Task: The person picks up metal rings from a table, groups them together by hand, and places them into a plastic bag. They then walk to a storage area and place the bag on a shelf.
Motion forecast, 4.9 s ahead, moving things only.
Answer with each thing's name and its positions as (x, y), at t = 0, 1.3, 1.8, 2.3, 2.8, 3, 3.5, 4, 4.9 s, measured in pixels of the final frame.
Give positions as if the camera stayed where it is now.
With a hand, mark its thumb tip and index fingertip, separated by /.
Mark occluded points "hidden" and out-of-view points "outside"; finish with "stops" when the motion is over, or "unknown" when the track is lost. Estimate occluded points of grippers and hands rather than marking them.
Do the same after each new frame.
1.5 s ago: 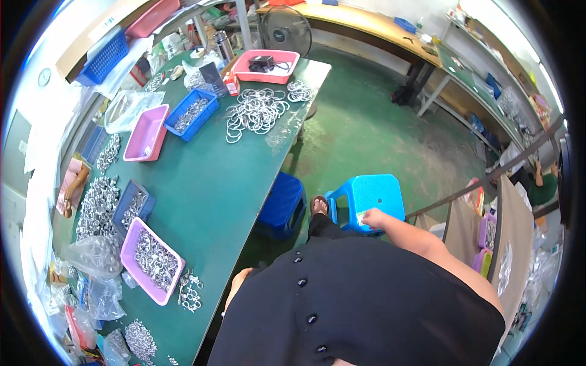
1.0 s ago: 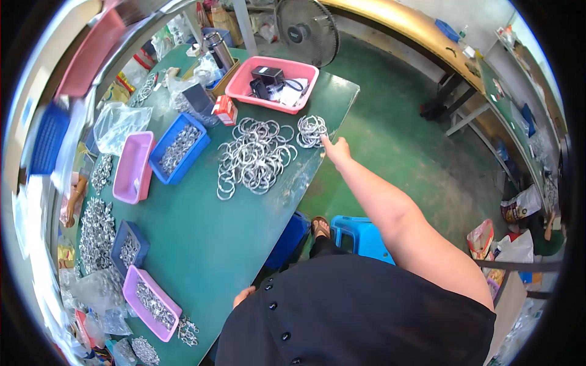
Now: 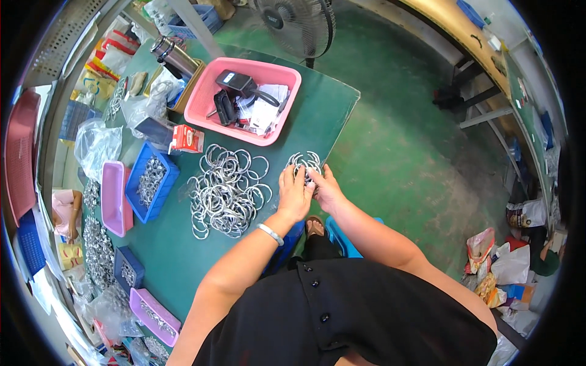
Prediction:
small bundle of open metal rings: (304, 167) (303, 197) (214, 279) (202, 334) (208, 334) (209, 334) (212, 321) (216, 303) (236, 286)
left hand: (309, 183)/(300, 166) (299, 201)/(286, 183) (222, 282)/(208, 263) (204, 330)/(202, 319) (212, 329)/(208, 320) (213, 330)/(209, 321) (213, 320)/(210, 312) (212, 305)/(215, 296) (224, 305)/(230, 298)
right hand: (309, 170)/(318, 163) (312, 201)/(312, 182) (224, 274)/(217, 257) (202, 334)/(196, 320) (207, 338)/(202, 321) (209, 339)/(203, 323) (211, 321)/(207, 310) (213, 299)/(210, 293) (232, 285)/(229, 278)

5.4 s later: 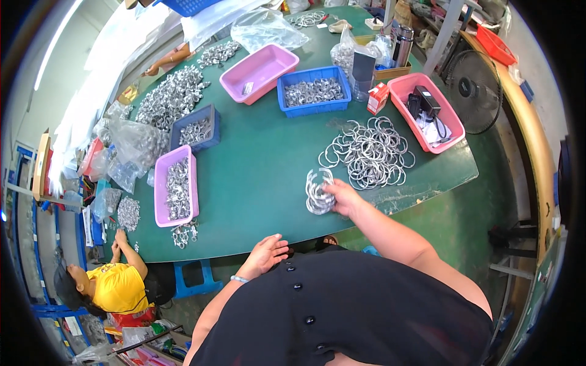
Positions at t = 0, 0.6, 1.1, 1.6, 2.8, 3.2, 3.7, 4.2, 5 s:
small bundle of open metal rings: (320, 192) (316, 89) (311, 91) stops
clear plastic bag: hidden hidden hidden hidden hidden hidden (115, 27) (153, 80) (255, 198)
left hand: (277, 236)/(280, 236) (251, 260)/(258, 260) (248, 257)/(256, 258) (258, 247)/(262, 248) (251, 242)/(254, 243) (149, 123)/(146, 113) (139, 17)/(136, 21) unknown
right hand: (322, 185)/(321, 179) (316, 82)/(319, 81) (319, 74)/(332, 70) (388, 140)/(393, 132) (361, 158)/(368, 145) (362, 162)/(374, 145) (374, 208)/(389, 195) (357, 209)/(377, 192) (357, 174)/(362, 168)

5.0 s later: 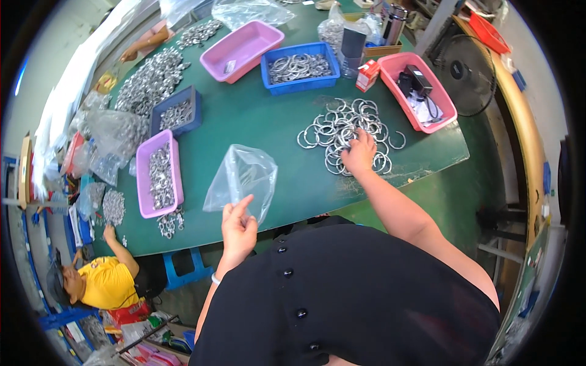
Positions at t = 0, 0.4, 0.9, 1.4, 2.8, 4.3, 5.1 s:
clear plastic bag: (242, 181) (249, 180) (250, 171) (252, 168) (240, 181) (241, 183) (237, 177)
a few metal rings: hidden hidden (361, 128) (299, 134) (247, 178) (245, 181) (246, 184)
large tangled cluster of metal rings: (347, 128) (347, 128) (347, 128) (347, 128) (347, 131) (344, 127) (330, 108)
left hand: (250, 221)/(251, 199) (257, 211)/(258, 196) (264, 202)/(253, 172) (267, 197)/(249, 164) (252, 212)/(235, 179) (243, 197)/(237, 180) (229, 185)/(225, 171)
right hand: (346, 152)/(351, 146) (353, 145)/(356, 142) (360, 132)/(358, 125) (311, 140)/(308, 134) (355, 148)/(353, 145) (361, 96)/(366, 93) (354, 54)/(361, 54)

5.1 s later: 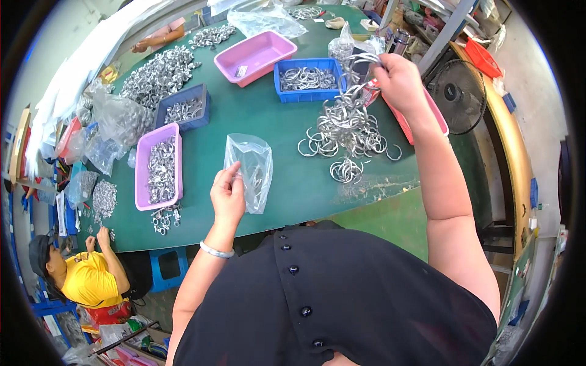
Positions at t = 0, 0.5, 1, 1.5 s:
large tangled cluster of metal rings: (348, 112) (353, 94) (321, 73) (209, 116)
left hand: (240, 178)/(238, 163) (243, 188)/(236, 161) (248, 175)/(236, 149) (247, 168)/(239, 152)
right hand: (372, 68)/(377, 69) (373, 49)/(379, 48) (349, 10)/(345, 5) (200, 13)/(211, 16)

